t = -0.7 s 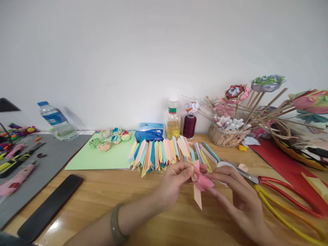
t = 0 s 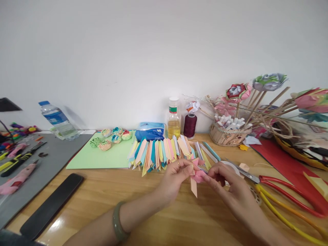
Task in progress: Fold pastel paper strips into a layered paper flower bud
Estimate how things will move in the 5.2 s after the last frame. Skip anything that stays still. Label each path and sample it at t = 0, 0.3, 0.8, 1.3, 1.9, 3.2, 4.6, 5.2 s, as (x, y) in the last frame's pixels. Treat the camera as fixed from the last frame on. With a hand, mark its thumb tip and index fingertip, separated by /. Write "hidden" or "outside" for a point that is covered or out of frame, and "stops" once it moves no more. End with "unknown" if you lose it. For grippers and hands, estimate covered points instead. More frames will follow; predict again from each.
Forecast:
pink layered paper flower bud: (198, 176) (198, 175) (199, 181) (199, 191) (201, 187) (199, 191) stops
left hand: (194, 167)/(196, 173) (193, 165)/(196, 173) (192, 163)/(190, 173) (197, 168)/(197, 177) (202, 176)/(203, 177) (202, 183)/(200, 181) (205, 183)/(197, 178) (200, 181)/(196, 180)
right hand: (205, 177)/(208, 182) (204, 176)/(208, 184) (213, 169)/(207, 166) (203, 176)/(201, 183) (204, 178)/(197, 173) (206, 187)/(202, 188) (200, 180)/(200, 184) (199, 180)/(201, 185)

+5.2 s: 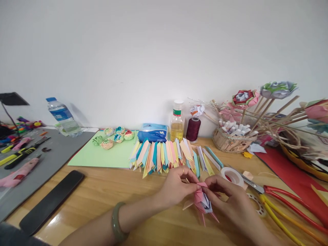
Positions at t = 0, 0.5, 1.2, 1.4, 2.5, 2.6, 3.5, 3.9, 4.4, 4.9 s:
pink layered paper flower bud: (203, 199) (207, 198) (204, 189) (204, 187) (200, 183) (201, 181) (209, 193) (210, 190) stops
left hand: (202, 187)/(198, 185) (204, 192)/(201, 187) (204, 180)/(199, 180) (202, 176)/(196, 178) (192, 169)/(187, 171) (193, 168)/(187, 171) (205, 184)/(211, 186) (203, 183)/(215, 181) (201, 182)/(214, 180) (199, 187)/(210, 177)

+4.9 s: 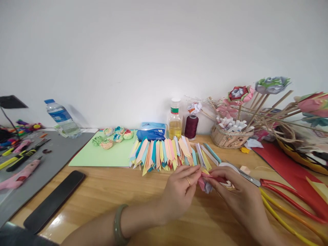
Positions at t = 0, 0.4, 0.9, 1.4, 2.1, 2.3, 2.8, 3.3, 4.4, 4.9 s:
pink layered paper flower bud: (206, 183) (204, 189) (200, 192) (198, 195) (198, 194) (200, 190) (197, 167) (198, 170) (202, 182) (203, 188)
left hand: (196, 182)/(208, 172) (201, 182)/(205, 179) (203, 181)/(197, 182) (198, 188)/(197, 184) (196, 185)/(193, 181) (197, 179)/(198, 171) (194, 174)/(196, 176) (195, 174)/(193, 176) (198, 170)/(190, 170) (201, 181)/(201, 175)
right hand: (208, 180)/(209, 178) (205, 179)/(206, 184) (201, 182)/(202, 185) (199, 185)/(201, 189) (199, 183)/(198, 189) (206, 182)/(201, 186) (208, 174)/(208, 175) (204, 173)/(206, 181) (213, 172)/(207, 165) (206, 180)/(200, 173)

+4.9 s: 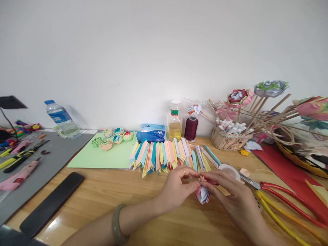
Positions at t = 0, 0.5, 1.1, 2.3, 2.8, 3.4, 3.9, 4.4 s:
left hand: (201, 183)/(201, 178) (201, 183)/(206, 178) (201, 182)/(208, 178) (199, 183)/(206, 181) (200, 183)/(209, 183) (201, 183)/(207, 182) (200, 184)/(204, 182) (198, 182)/(200, 181)
right hand: (205, 183)/(200, 176) (205, 182)/(203, 179) (205, 184)/(204, 181) (205, 187)/(203, 185) (206, 189)/(204, 185) (207, 189)/(205, 188) (205, 187)/(208, 191) (203, 182)/(209, 188)

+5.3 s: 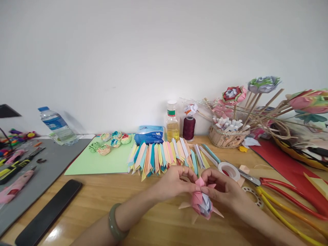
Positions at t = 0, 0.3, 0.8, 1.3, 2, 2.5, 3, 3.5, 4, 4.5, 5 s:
pink layered paper flower bud: (202, 200) (200, 200) (199, 199) (199, 197) (204, 190) (198, 180) (196, 178) (196, 181) (197, 185) (192, 182) (194, 185)
left hand: (204, 190)/(199, 186) (203, 191)/(200, 187) (203, 190)/(198, 184) (198, 185)/(198, 185) (210, 205)/(206, 171) (207, 192)/(209, 169) (197, 173)/(206, 174) (195, 172)/(205, 177) (193, 169)/(200, 180) (185, 163)/(189, 174) (192, 169)/(190, 168)
right hand: (200, 186)/(202, 187) (199, 191)/(202, 189) (199, 188)/(200, 188) (201, 187)/(201, 190) (213, 182)/(208, 187) (201, 180)/(204, 187) (202, 176)/(200, 184) (201, 180)/(201, 189) (203, 178)/(207, 191) (215, 172)/(217, 181) (202, 183)/(199, 185)

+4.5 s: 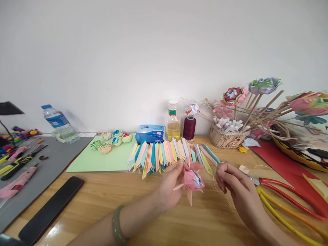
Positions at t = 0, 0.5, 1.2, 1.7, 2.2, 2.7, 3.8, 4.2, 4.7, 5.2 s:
pink layered paper flower bud: (192, 180) (194, 183) (198, 189) (205, 186) (207, 185) (208, 185) (200, 196) (195, 194) (197, 195) (196, 197)
left hand: (186, 162)/(189, 172) (193, 168)/(191, 167) (199, 180)/(197, 177) (200, 182)/(208, 179) (203, 185)/(214, 179) (202, 185)/(209, 184) (199, 188)/(198, 184) (198, 183)/(196, 183) (198, 186)/(195, 181) (199, 187)/(193, 184)
right hand: (215, 171)/(217, 180) (201, 181)/(199, 183) (205, 182)/(202, 180) (211, 187)/(207, 182) (214, 185)/(209, 181) (214, 186)/(213, 189) (199, 183)/(201, 185) (199, 186)/(200, 186) (198, 185)/(200, 185) (196, 185)/(200, 191)

